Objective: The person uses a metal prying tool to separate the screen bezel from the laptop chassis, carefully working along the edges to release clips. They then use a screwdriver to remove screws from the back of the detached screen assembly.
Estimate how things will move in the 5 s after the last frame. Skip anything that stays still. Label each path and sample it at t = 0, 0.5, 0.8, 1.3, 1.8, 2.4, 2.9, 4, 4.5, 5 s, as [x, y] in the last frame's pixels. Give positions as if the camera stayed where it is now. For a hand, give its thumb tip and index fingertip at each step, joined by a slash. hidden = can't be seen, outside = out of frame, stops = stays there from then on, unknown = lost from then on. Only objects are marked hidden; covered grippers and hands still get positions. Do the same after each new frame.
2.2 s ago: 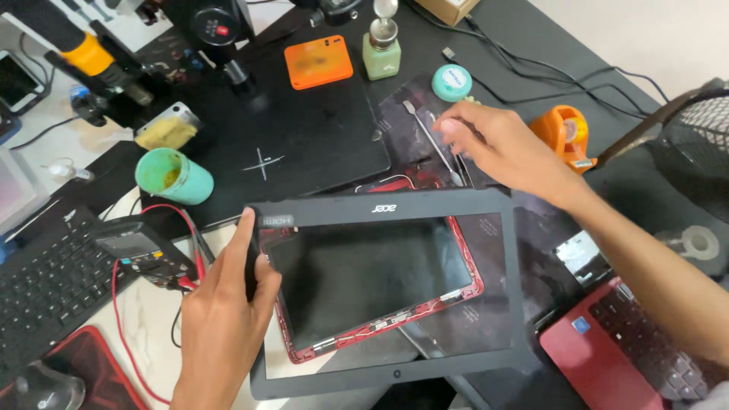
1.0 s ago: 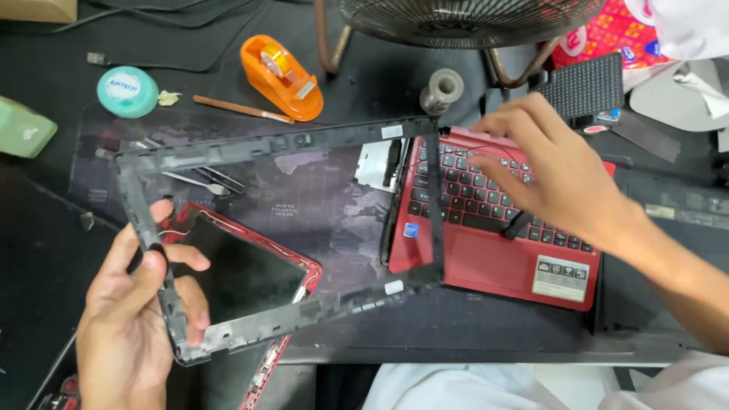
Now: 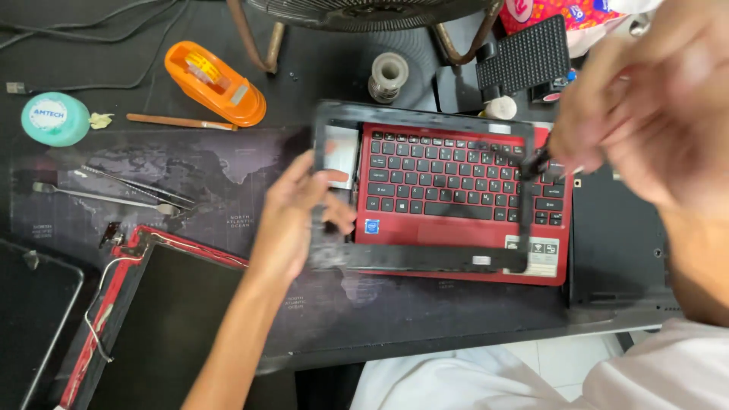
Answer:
black laptop screen bezel: [424, 191] [433, 206] [403, 220] [272, 328] stops
red laptop screen assembly: [165, 336] [165, 336] [165, 336] [170, 366] [206, 353] [142, 400] [162, 376] outside outside outside
short black plastic hinge cover: [541, 159] [426, 243] hidden hidden hidden hidden hidden hidden hidden hidden
left hand: [319, 173]/[331, 149] [350, 180]/[334, 137] [339, 241]/[323, 196] outside outside outside outside outside outside outside
right hand: [686, 65]/[626, 92] [432, 134]/[429, 122] [400, 124]/[387, 118] [206, 307]/[164, 280] [222, 279]/[186, 257] [84, 298]/[19, 258] [186, 335]/[159, 335] [78, 373]/[81, 368] [95, 288]/[114, 281] [73, 221]/[50, 210]

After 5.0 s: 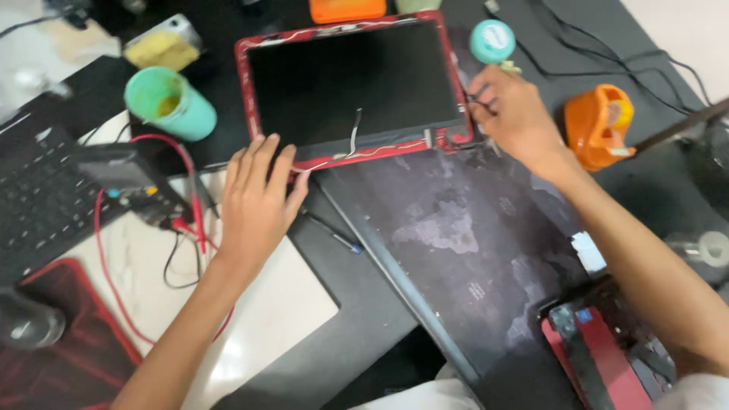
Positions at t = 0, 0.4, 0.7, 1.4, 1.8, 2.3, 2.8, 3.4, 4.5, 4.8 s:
black screwdriver with blue cap: [328, 229] [328, 229] [304, 226] [293, 65] [225, 57] [247, 61] [179, 50] [206, 85] [204, 109] [198, 109]
left hand: [302, 173]/[288, 147] [302, 186]/[242, 125] [291, 184]/[226, 134] [295, 187]/[233, 135] [288, 188]/[234, 143] [285, 185]/[240, 152] [287, 183]/[244, 159] [290, 183]/[233, 148] [239, 158]/[238, 141] [239, 161]/[242, 148]
right hand: [474, 107]/[478, 90] [453, 122]/[460, 110] [323, 252]/[333, 234] [303, 75]/[292, 34] [224, 32]/outside [246, 50]/outside [169, 35]/outside [206, 81]/[194, 19] [176, 103]/[195, 64] [161, 98]/[185, 60]

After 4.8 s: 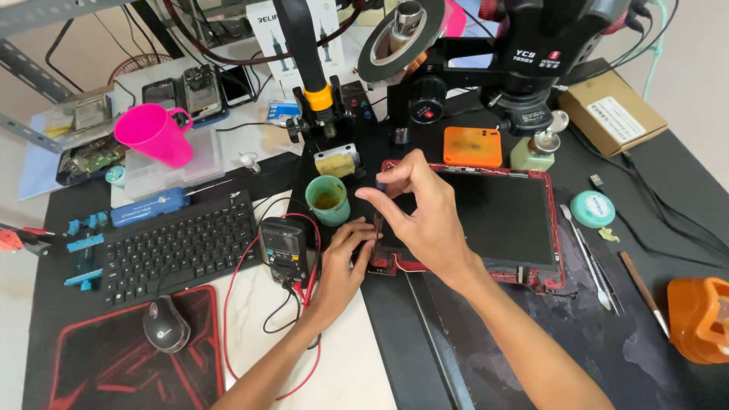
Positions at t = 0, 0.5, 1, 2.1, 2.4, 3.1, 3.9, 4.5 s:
right hand: [364, 194]/[389, 178] [363, 209]/[381, 189] [371, 203]/[388, 186] [379, 210]/[388, 191] [379, 215]/[395, 193] [387, 209]/[395, 192] stops

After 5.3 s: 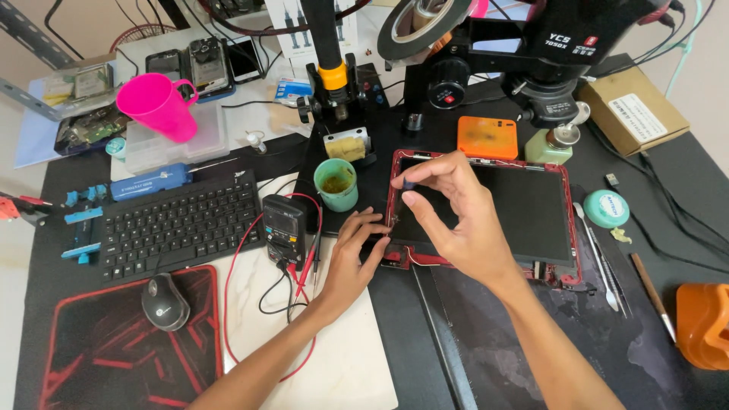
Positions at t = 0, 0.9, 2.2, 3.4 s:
black screwdriver with blue cap: [402, 200] [397, 200] [404, 188] [417, 181]
left hand: [385, 241]/[386, 228] [385, 241]/[385, 227] [380, 238]/[378, 231] [375, 236]/[367, 226]
right hand: [404, 200]/[416, 179] [399, 203]/[411, 177] [409, 190]/[428, 155] [434, 173]/[467, 129]

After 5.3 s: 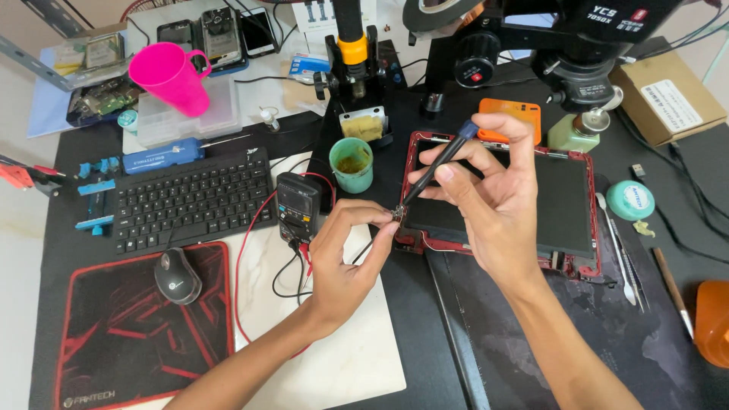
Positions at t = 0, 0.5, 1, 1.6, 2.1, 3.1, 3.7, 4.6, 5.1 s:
black screwdriver with blue cap: [431, 174] [430, 174] [430, 174] [506, 149] [513, 148] [616, 150] [716, 221] [706, 230] [697, 225]
left hand: [393, 227]/[383, 216] [394, 226]/[383, 217] [393, 226]/[382, 217] [401, 228]/[406, 212] [418, 243]/[407, 207] [445, 264]/[432, 221] [597, 244]/[609, 240] [578, 271]/[596, 259] [570, 289]/[601, 262]
right hand: [445, 170]/[477, 119] [445, 171]/[477, 120] [444, 170]/[476, 119] [541, 130]/[600, 81] [556, 127]/[617, 81] [715, 132]/outside [722, 211]/outside [717, 222]/outside [699, 219]/outside

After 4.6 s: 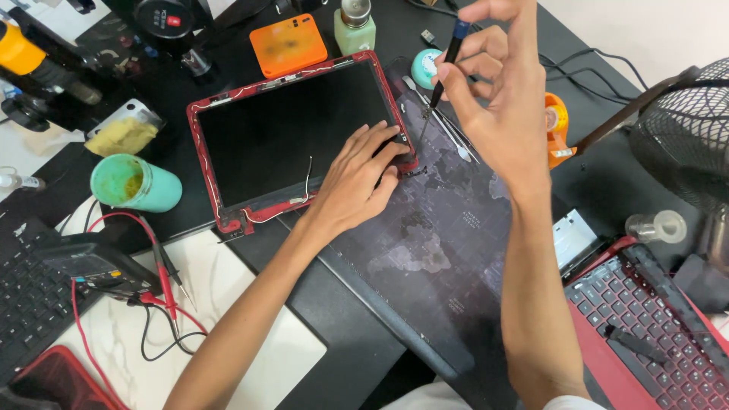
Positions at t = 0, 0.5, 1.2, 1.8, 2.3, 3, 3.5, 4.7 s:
black screwdriver with blue cap: [441, 85] [435, 83] [428, 113] [423, 113] [423, 114] [415, 118] stops
left hand: [394, 171]/[402, 151] [397, 192]/[406, 152] stops
right hand: [448, 72]/[477, 17] [435, 76]/[470, 33] [443, 88]/[470, 61] [440, 92]/[458, 67] [435, 96]/[457, 63] [429, 102]/[448, 67] [431, 97]/[449, 65] [422, 92]/[443, 56]

